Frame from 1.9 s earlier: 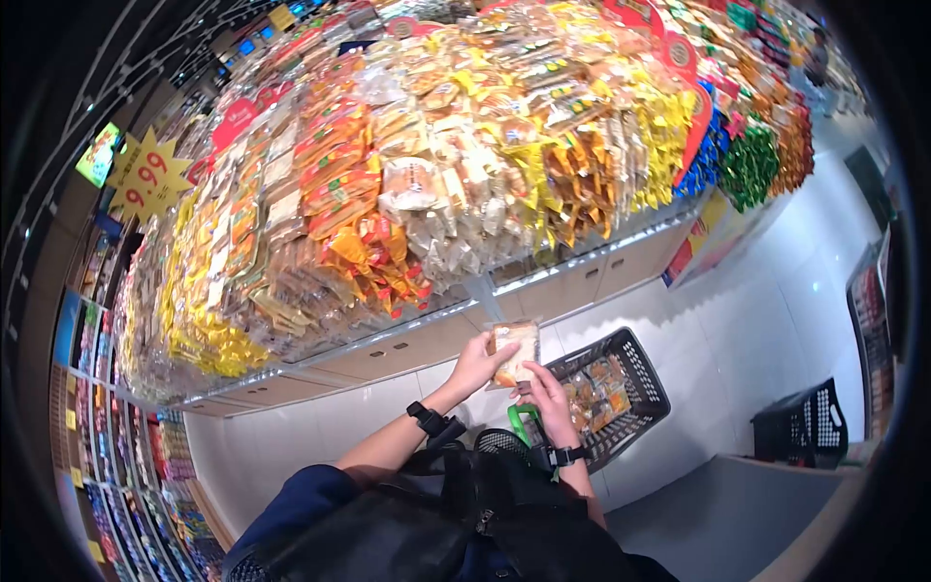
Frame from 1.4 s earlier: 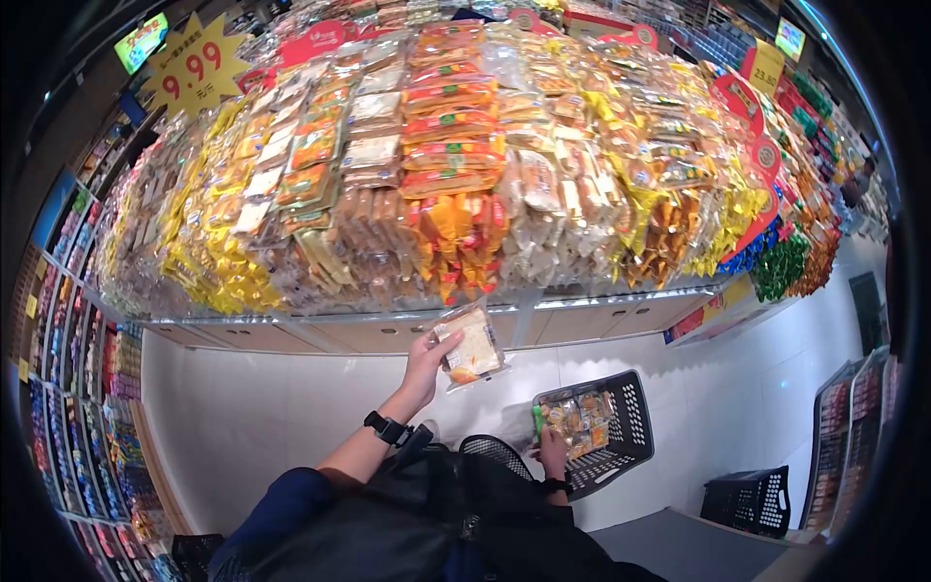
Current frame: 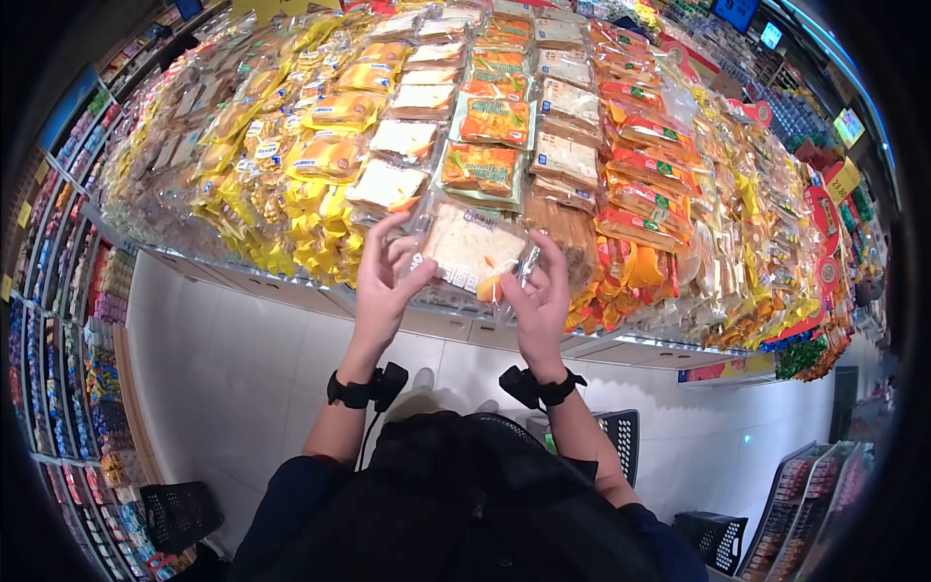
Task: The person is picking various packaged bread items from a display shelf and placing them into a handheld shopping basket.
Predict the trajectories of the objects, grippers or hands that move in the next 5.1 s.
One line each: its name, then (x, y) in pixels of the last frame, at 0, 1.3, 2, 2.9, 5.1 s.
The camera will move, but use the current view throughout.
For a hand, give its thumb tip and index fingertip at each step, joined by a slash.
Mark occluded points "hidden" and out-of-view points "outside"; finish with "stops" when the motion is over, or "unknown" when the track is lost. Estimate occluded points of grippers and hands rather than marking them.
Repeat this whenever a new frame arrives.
white sandwich bread in clear wrapper: (471, 252) (406, 135) (409, 127) stops
left hand: (430, 258)/(412, 215) (347, 157)/(345, 137) (353, 148)/(353, 131) (574, 491)/(583, 477) unknown
right hand: (507, 270)/(538, 228) (389, 139)/(400, 126) (424, 142)/(434, 127) (587, 500)/(577, 505) unknown

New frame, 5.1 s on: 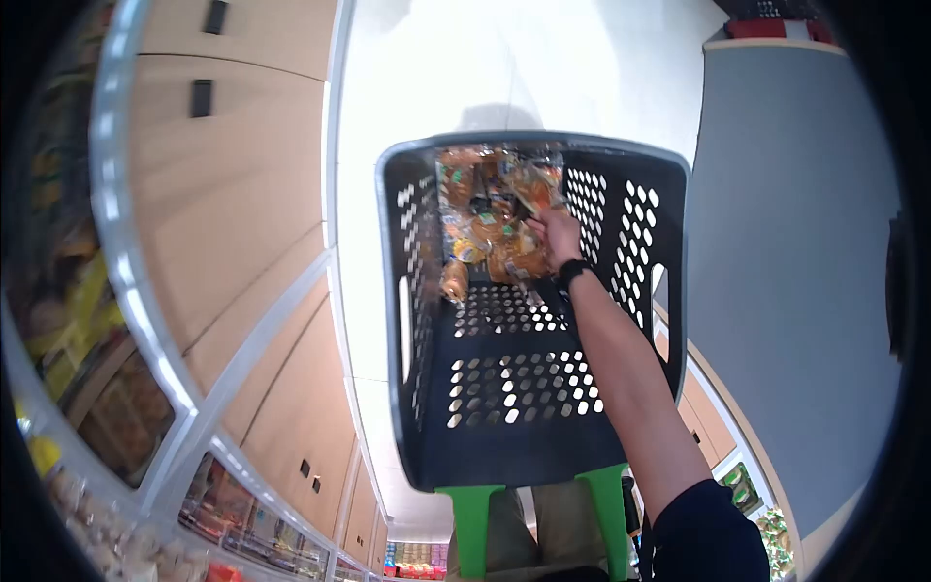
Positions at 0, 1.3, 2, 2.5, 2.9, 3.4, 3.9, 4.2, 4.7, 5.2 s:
black shopping basket with green handle: hidden (548, 197) (548, 197) (548, 197) (548, 197) (548, 197) (548, 197) (548, 197) (548, 197) (592, 243)

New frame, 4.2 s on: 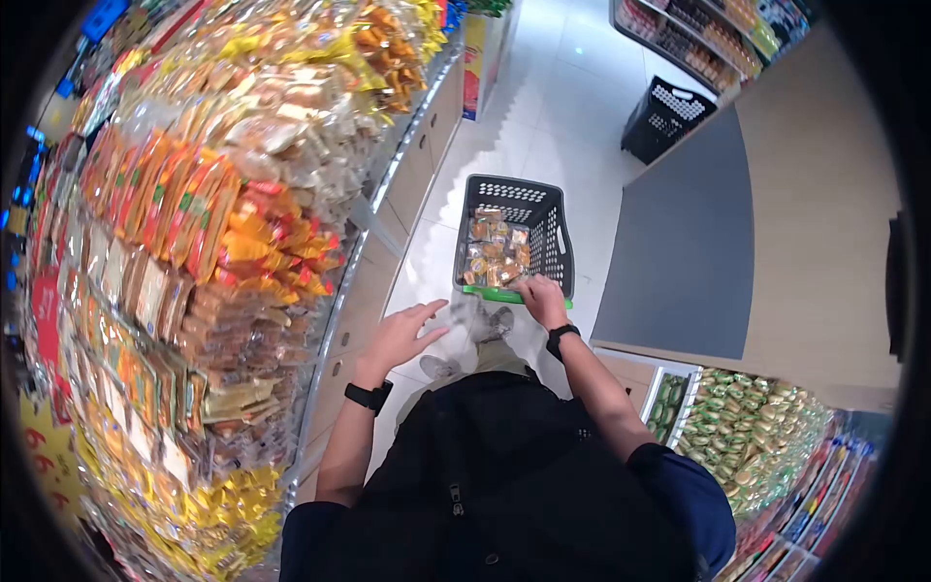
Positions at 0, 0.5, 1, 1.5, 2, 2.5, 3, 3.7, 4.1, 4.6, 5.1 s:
black shopping basket with green handle: (515, 237) (515, 237) (515, 200) (515, 197) (508, 206) (498, 212) (504, 203) (521, 190) stops
round bun in clear wrapper with green label: hidden hidden hidden hidden (488, 162) (474, 180) (488, 164) (518, 113) (476, 178) (389, 384) (340, 412)
left hand: (442, 324)/(444, 296) (529, 262)/(542, 235) (522, 220)/(523, 207) (511, 206)/(509, 206) (513, 210)/(509, 215) (496, 230)/(501, 227) (509, 204)/(504, 205) (520, 127)/(501, 119) (465, 174)/(453, 174) (367, 399)/(366, 385) (314, 432)/(325, 417)
right hand: (520, 281)/(525, 286) (537, 217)/(541, 230) (562, 199)/(562, 205) (543, 176)/(544, 183) (486, 182)/(488, 189) (467, 186)/(470, 193) (494, 173)/(493, 174) (534, 124)/(532, 127) (504, 156)/(496, 172) (397, 378)/(386, 375) (340, 416)/(340, 412)

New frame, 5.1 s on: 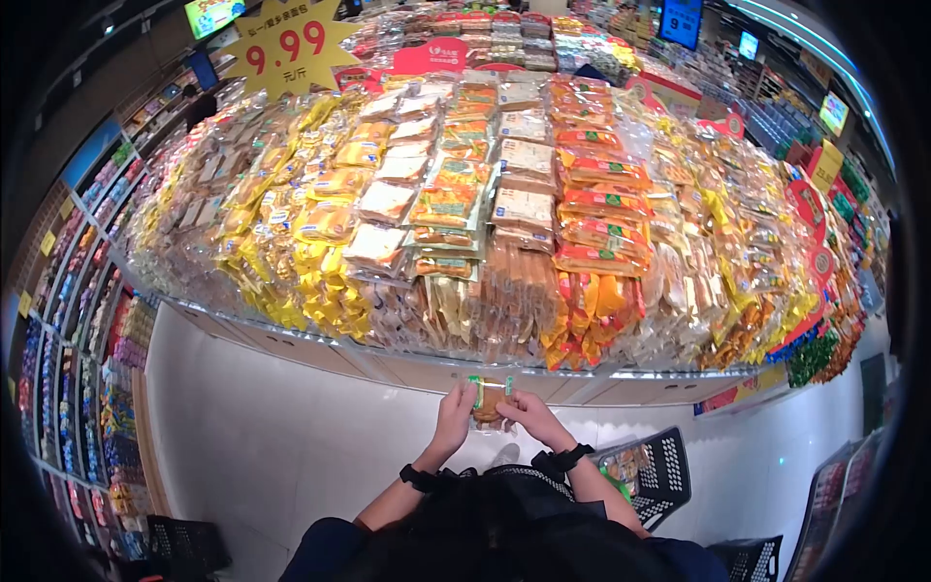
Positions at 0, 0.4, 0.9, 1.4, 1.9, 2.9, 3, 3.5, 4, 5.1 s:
black shopping basket with green handle: (643, 477) (643, 477) (643, 477) (643, 477) (633, 467) (477, 496) (452, 490) (344, 461) (155, 302) (155, 302)
round bun in clear wrapper with green label: (490, 400) (508, 373) (434, 358) (446, 395) (488, 395) (362, 398) (339, 394) (237, 362) (183, 265) (219, 156)
left hand: (471, 381)/(479, 387) (492, 351)/(495, 356) (414, 339)/(424, 343) (440, 365)/(452, 379) (478, 376)/(490, 391) (341, 362)/(352, 374) (315, 361)/(330, 372) (224, 335)/(236, 346) (167, 249)/(177, 243) (202, 154)/(210, 147)
right hand: (498, 403)/(491, 400) (513, 377)/(514, 378) (432, 361)/(444, 366) (559, 446)/(564, 447) (608, 491)/(627, 491) (410, 467)/(418, 478) (385, 459)/(395, 469) (296, 421)/(307, 433) (172, 264)/(185, 255) (165, 176)/(173, 171)

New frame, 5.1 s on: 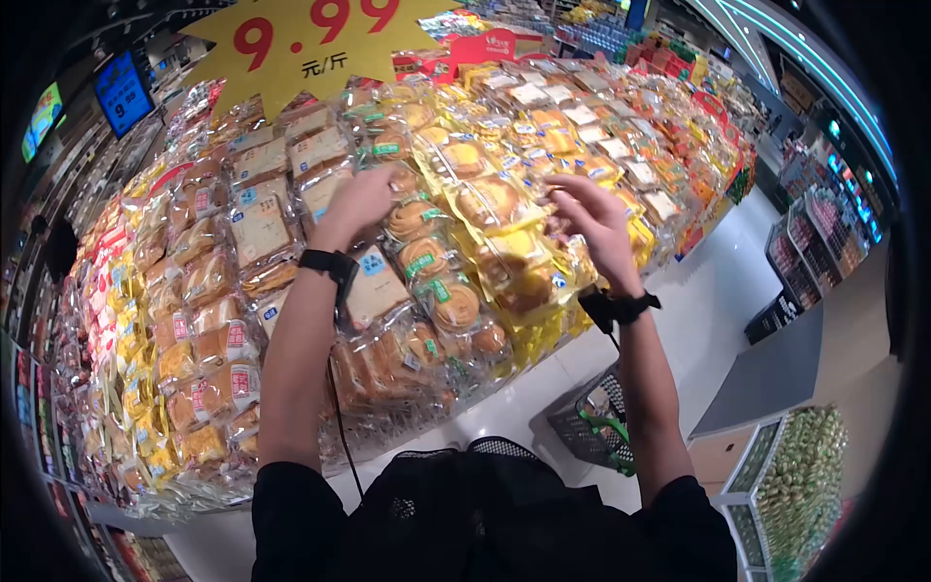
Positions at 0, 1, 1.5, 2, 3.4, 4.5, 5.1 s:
black shopping basket with green handle: (594, 419) (656, 383) (615, 396) (578, 429) (618, 403) stops
round bun in clear wrapper with green label: (399, 182) hidden hidden hidden hidden (417, 222) (417, 222)
round bun in clear wrapper with green label and white sticker: hidden hidden hidden (576, 395) (685, 331) (450, 270) (448, 271)
left hand: (383, 180)/(387, 166) (643, 414)/(643, 405) (637, 407)/(631, 401) (616, 413)/(619, 415) (701, 315)/(693, 309) (458, 325)/(426, 289) (473, 316)/(457, 283)
right hand: (564, 196)/(552, 186) (671, 415)/(671, 415) (602, 393)/(602, 395) (583, 387)/(587, 393) (722, 328)/(710, 305) (483, 284)/(476, 243) (486, 293)/(486, 272)

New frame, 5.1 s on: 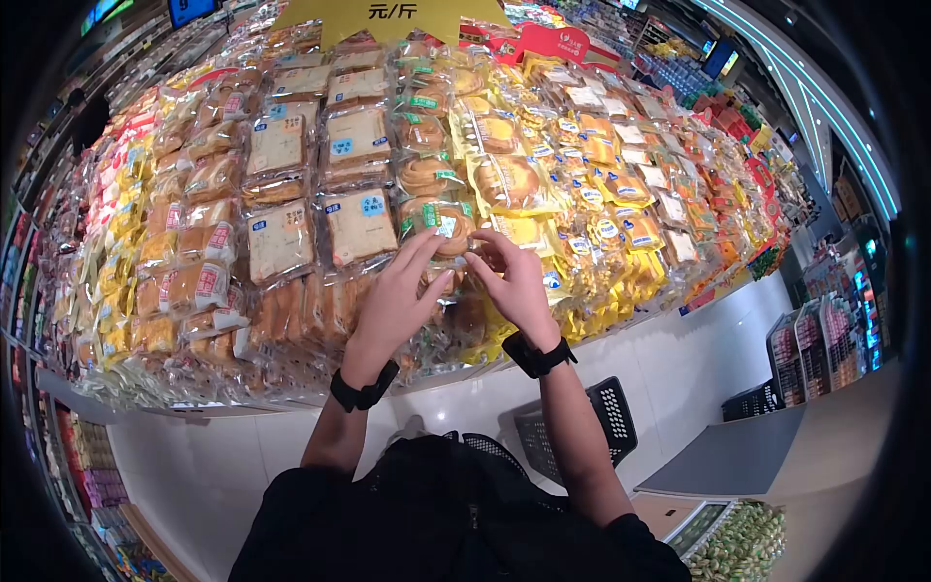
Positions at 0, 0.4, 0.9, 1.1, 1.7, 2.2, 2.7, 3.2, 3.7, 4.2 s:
black shopping basket with green handle: (577, 434) (577, 434) (577, 434) (577, 434) (633, 426) (655, 411) (674, 377) (698, 367) (713, 352) (705, 345)
right hand: (468, 254)/(476, 234) (498, 251)/(503, 233) (625, 376)/(624, 371) (616, 436)/(612, 439) (618, 456)/(609, 460) (637, 439)/(629, 444) (659, 411)/(653, 416) (687, 390)/(683, 395) (705, 374)/(701, 379) (706, 357)/(702, 362)

